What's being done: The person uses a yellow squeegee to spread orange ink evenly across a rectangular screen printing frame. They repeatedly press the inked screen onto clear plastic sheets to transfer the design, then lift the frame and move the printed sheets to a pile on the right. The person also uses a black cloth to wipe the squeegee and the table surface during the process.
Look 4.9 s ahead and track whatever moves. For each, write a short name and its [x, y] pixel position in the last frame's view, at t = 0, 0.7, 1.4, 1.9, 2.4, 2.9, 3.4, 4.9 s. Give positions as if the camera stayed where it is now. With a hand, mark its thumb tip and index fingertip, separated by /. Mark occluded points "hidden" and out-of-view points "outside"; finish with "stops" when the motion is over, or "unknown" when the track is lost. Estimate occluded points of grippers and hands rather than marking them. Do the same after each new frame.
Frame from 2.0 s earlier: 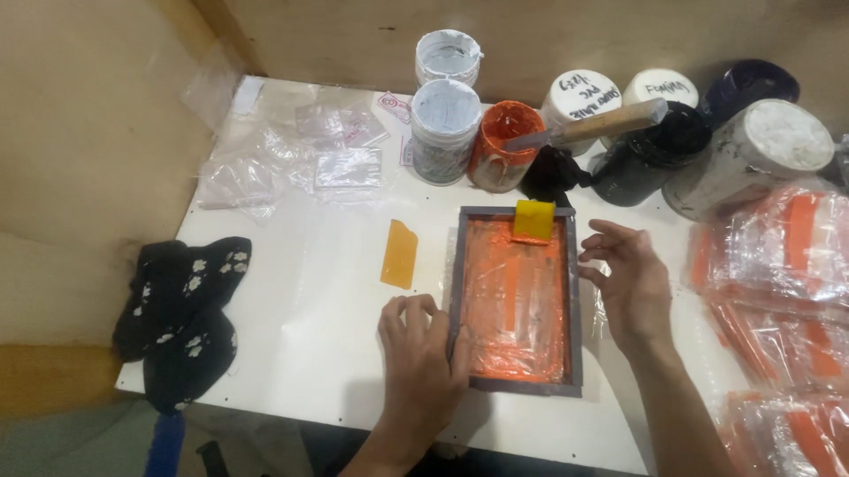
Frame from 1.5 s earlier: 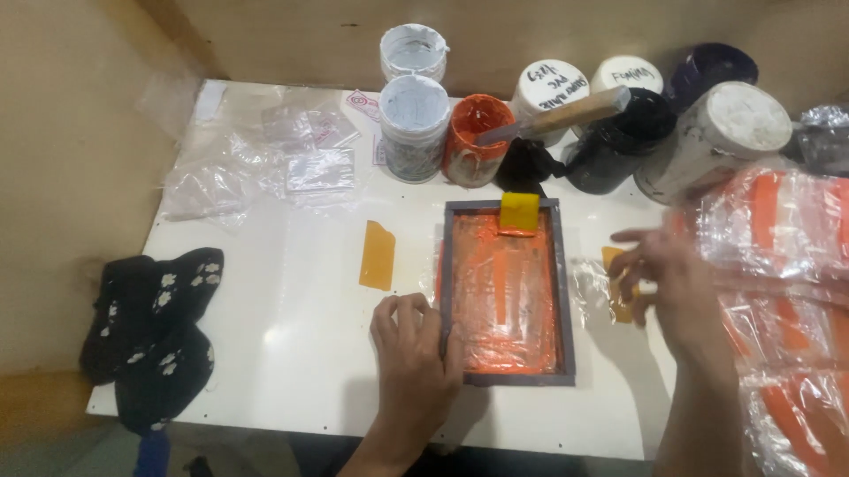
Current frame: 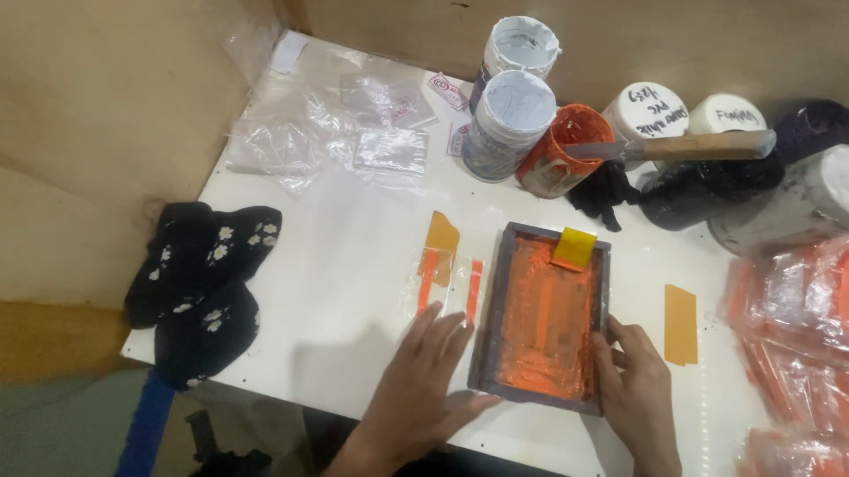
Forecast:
yellow squeegee: [573, 249] [573, 249] [561, 265] [528, 277] [542, 300] [522, 368] [529, 276] [620, 253]
left hand: [498, 402]/[471, 328] [510, 395]/[475, 326] [557, 390]/[496, 287] [556, 391]/[494, 292] [558, 393]/[495, 290] [553, 402]/[500, 290] [562, 405]/[493, 292] [456, 336]/[455, 290]
right hand: [598, 337]/[601, 316] [580, 332]/[600, 298] [567, 275]/[569, 261] [559, 308]/[534, 274] [563, 318]/[552, 296] [548, 392]/[527, 365] [557, 295]/[542, 271] [591, 334]/[602, 308]

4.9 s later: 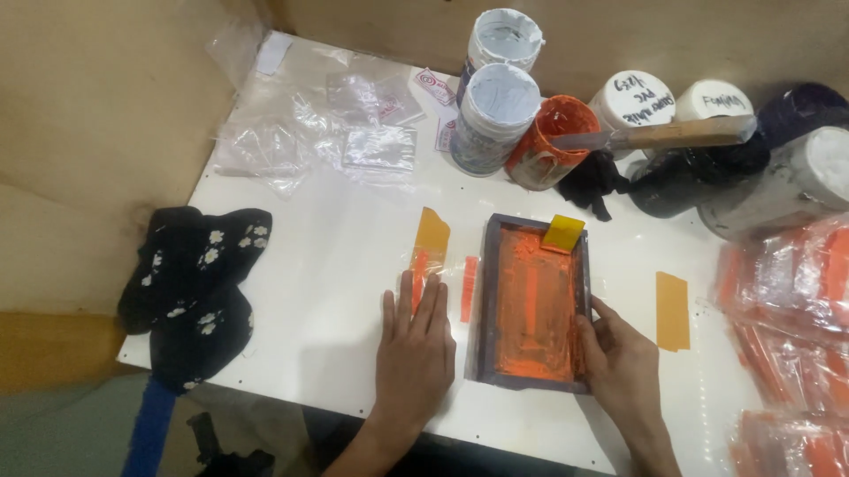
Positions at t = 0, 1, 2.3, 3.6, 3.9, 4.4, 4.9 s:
gray screen printing frame with orange ink: [533, 303] [581, 315] [570, 310] stops
yellow squeegee: [562, 235] [562, 235] [585, 253] [558, 278] [556, 353] [558, 289] [569, 308]
left hand: [446, 329]/[444, 283] [568, 427]/[534, 343] [587, 396]/[530, 299] stops
right hand: [581, 322]/[592, 296] [631, 332]/[638, 304] [599, 261]/[594, 254] [584, 312]/[569, 278] [600, 380]/[567, 356] [586, 320]/[567, 287] [591, 323]/[584, 303]

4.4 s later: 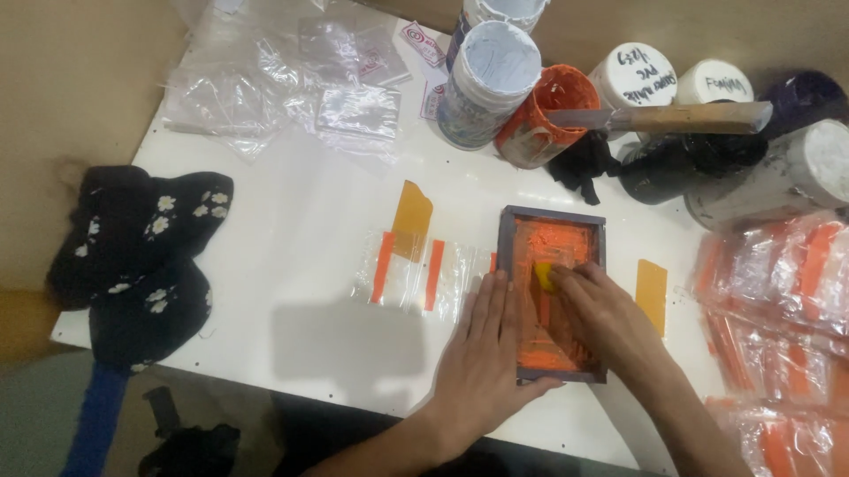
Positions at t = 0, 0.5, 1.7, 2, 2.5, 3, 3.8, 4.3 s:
gray screen printing frame with orange ink: [552, 293] [550, 296] [550, 299] [558, 297] [650, 352] [383, 305] [276, 267] [276, 267]
yellow squeegee: [545, 276] [554, 296] [301, 185] stops
clear plastic sheet with orange stripes: [462, 278] [462, 278] [462, 278] [470, 285] [486, 300] stops
left hand: [563, 382]/[514, 284] [563, 384]/[516, 285] [524, 343]/[473, 281] [473, 335]/[466, 286] [489, 347]/[485, 296] [319, 345]/[313, 328] [339, 278]/[342, 252] [384, 252]/[389, 240]
right hand: [568, 306]/[551, 272] [573, 310]/[567, 289] [601, 304]/[625, 281] [602, 323]/[613, 304] [694, 395]/[713, 364] [421, 342]/[447, 302] [600, 330]/[606, 298] [604, 329]/[602, 326]

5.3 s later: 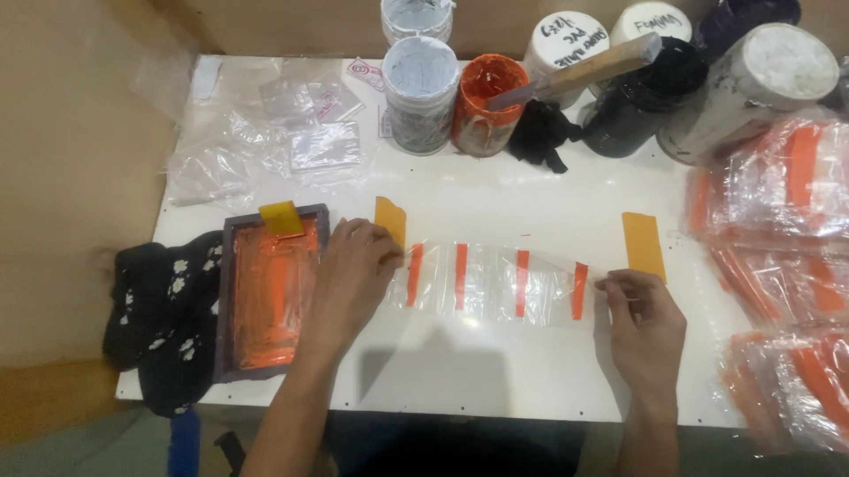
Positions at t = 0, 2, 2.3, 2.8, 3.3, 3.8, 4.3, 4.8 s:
clear plastic sheet with orange stripes: [492, 281] [818, 187] stops
clear unprinted plastic sheet: hidden hidden hidden hidden [313, 147] [307, 144] [321, 132] [297, 126]
left hand: [391, 256]/[399, 263] [669, 305]/[667, 281] [518, 391]/[530, 369] [404, 386]/[420, 374] [389, 376]/[409, 365] [376, 371]/[395, 369] [371, 375]/[392, 367] [361, 374]/[380, 377]
right hand: [612, 286]/[611, 279] outside [598, 258]/[612, 252] [370, 174]/[366, 157] [335, 167]/[337, 155] [303, 132]/[306, 133] [294, 74]/[299, 80] [299, 126]/[300, 119]

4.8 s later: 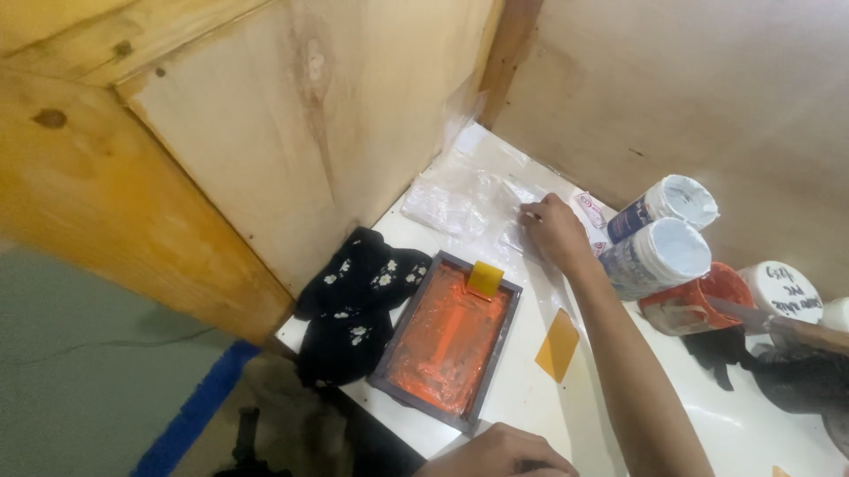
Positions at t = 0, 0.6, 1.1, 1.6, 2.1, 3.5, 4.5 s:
clear unprinted plastic sheet: [520, 212] [573, 126] [563, 154] [597, 286] [671, 268] outside outside
black wiping cloth: [716, 352] hidden hidden hidden hidden hidden [717, 396]
left hand: [563, 473]/outside [564, 476]/outside outside [552, 376]/[555, 357] [580, 222]/[576, 219] outside/[629, 435] outside
right hand: [527, 215]/[525, 208] [593, 119]/[597, 130] [607, 134]/[596, 156] [609, 240]/[615, 262] [787, 312]/[777, 323] outside [705, 456]/[687, 427]

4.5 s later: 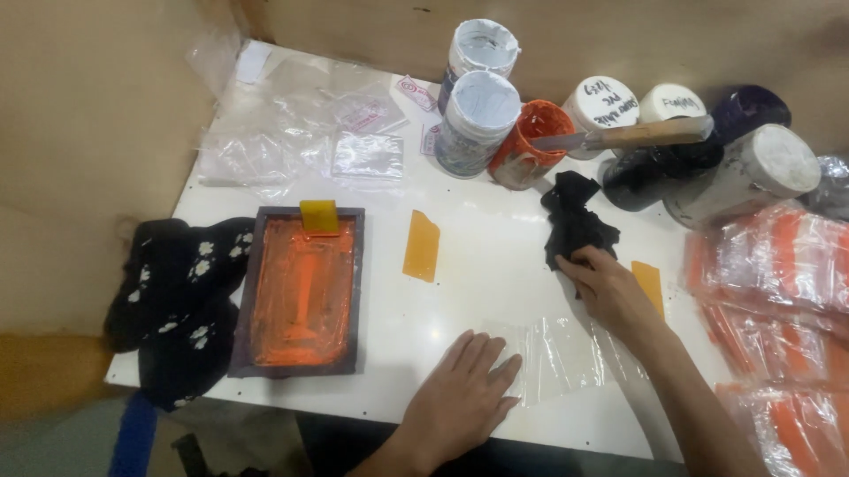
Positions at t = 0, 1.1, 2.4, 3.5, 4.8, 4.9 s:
clear unprinted plastic sheet: [564, 358] [540, 369] [532, 373] [561, 358] [544, 301] [544, 301]
black wiping cloth: [576, 225] [492, 248] [471, 237] [536, 249] [601, 203] [601, 203]
left hand: [516, 399]/[518, 356] [506, 403]/[499, 373] [509, 401]/[500, 373] [516, 398]/[511, 367] [476, 329]/[473, 291] [423, 330]/[419, 298]
right hand: [573, 282]/[555, 264] [431, 295]/[410, 288] [441, 247]/[429, 244] [549, 259]/[543, 259] [631, 331]/[639, 296] [607, 331]/[612, 295]

